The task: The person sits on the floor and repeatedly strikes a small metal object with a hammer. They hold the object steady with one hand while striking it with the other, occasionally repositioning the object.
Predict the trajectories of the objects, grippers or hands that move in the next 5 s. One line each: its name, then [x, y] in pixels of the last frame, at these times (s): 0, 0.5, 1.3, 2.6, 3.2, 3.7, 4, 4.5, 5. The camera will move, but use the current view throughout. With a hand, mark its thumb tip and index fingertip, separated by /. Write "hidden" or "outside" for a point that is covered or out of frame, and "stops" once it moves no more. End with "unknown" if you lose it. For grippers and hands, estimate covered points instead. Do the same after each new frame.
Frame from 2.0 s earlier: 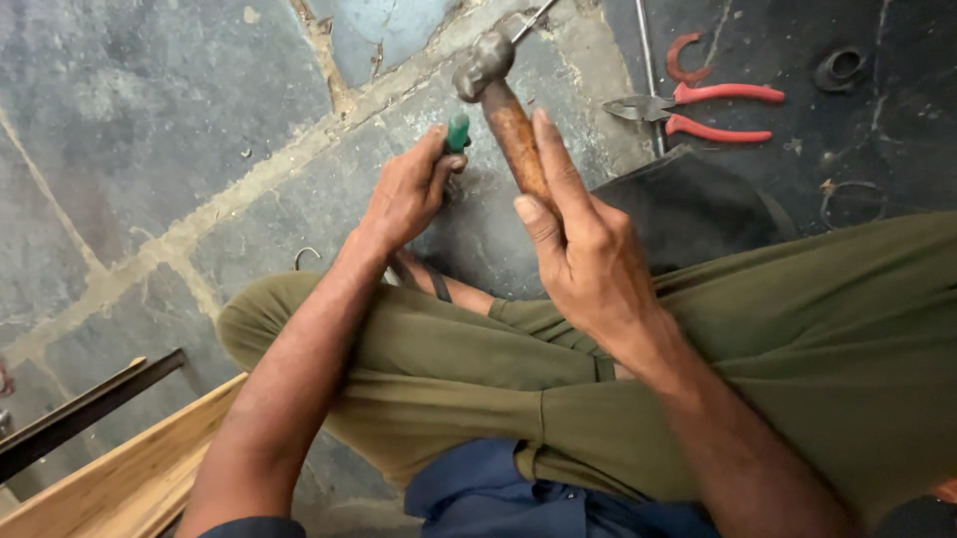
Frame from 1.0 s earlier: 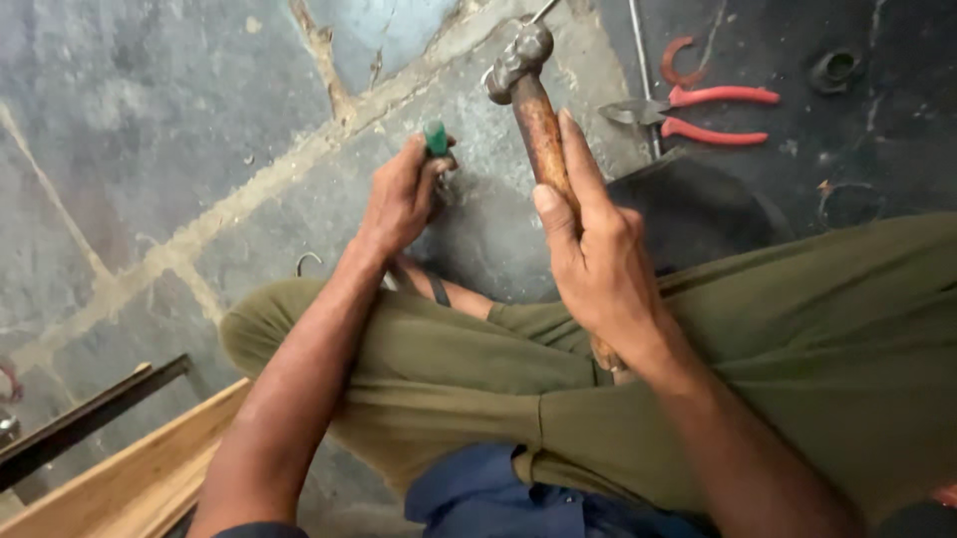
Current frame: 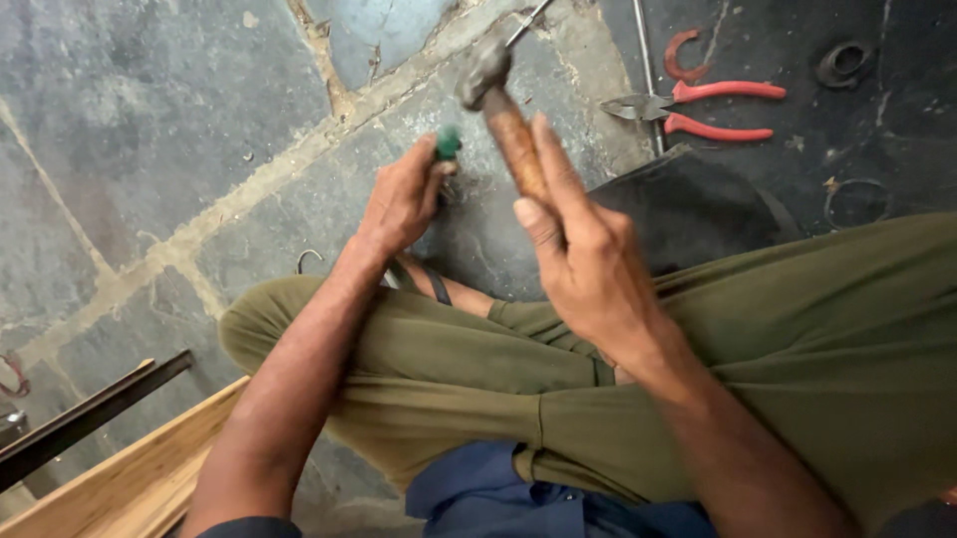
ball-peen hammer with wooden handle: [519, 149] [509, 156] [512, 156] [551, 144] [480, 161] [469, 173] [568, 132] [527, 149] [521, 145]
green-handled screwdriver: [446, 151] [446, 148] [433, 144] [437, 157] [437, 157] [424, 161] [398, 162] [399, 164] [420, 165]
small metal cylinder with perforated end: [446, 193] [444, 191] [439, 185] [437, 199] [431, 201] [426, 203] [423, 204] [420, 208] [430, 208]
left hand: [447, 164]/[442, 148] [445, 166]/[444, 144] [436, 158]/[430, 142] [440, 174]/[434, 156] [437, 177]/[432, 156] [427, 177]/[423, 159] [407, 170]/[407, 154] [404, 174]/[407, 157] [425, 177]/[421, 164]
right hand: [522, 203]/[549, 118] [514, 212]/[537, 130] [516, 208]/[537, 129] [543, 214]/[603, 100] [487, 202]/[503, 114] [478, 210]/[490, 132] [553, 159]/[589, 89] [519, 186]/[549, 116] [520, 201]/[560, 111]

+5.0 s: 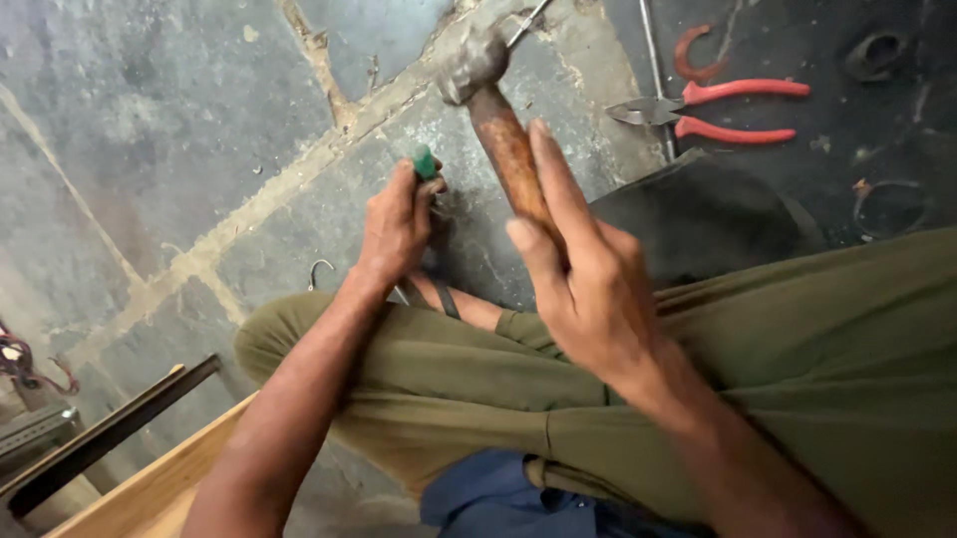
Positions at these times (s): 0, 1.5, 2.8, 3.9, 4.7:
ball-peen hammer with wooden handle: [516, 167] [580, 211] [563, 128] [551, 143] [551, 143]
green-handled screwdriver: [426, 170] [431, 176] [428, 136] [492, 133] [590, 149]
small metal cylinder with perforated end: [438, 214] hidden [488, 220] [499, 188] [465, 215]
left hand: [432, 183]/[428, 170] [436, 191]/[429, 174] [484, 190]/[429, 152] [517, 194]/[490, 125] [552, 159]/[548, 119]
right hand: [518, 224]/[556, 130] [585, 285]/[650, 156] [592, 162]/[608, 84] [565, 199]/[569, 140] [624, 134]/[608, 122]

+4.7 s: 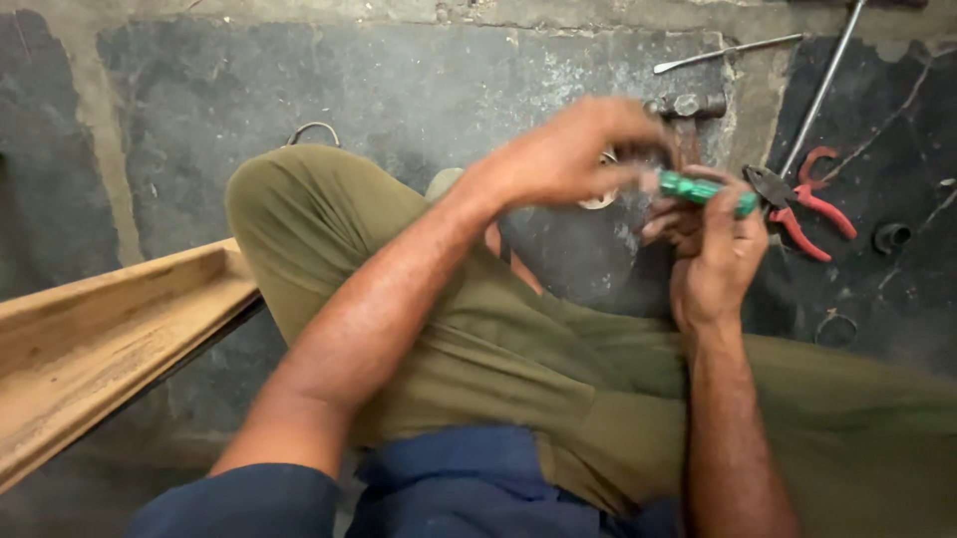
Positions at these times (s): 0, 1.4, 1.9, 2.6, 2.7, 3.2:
green-handled screwdriver: [680, 185] [681, 192] [653, 194] [636, 230] [630, 229] [624, 235]
left hand: [643, 174]/[663, 138] [373, 372]/[373, 350] [362, 389]/[355, 367] [347, 427]/[344, 403] [347, 433]/[343, 408] [364, 438]/[354, 400]
right hand: [733, 193]/[702, 172] [701, 197]/[718, 177] [662, 204]/[682, 181] [635, 238]/[654, 223] [634, 239]/[650, 224] [629, 246]/[637, 227]

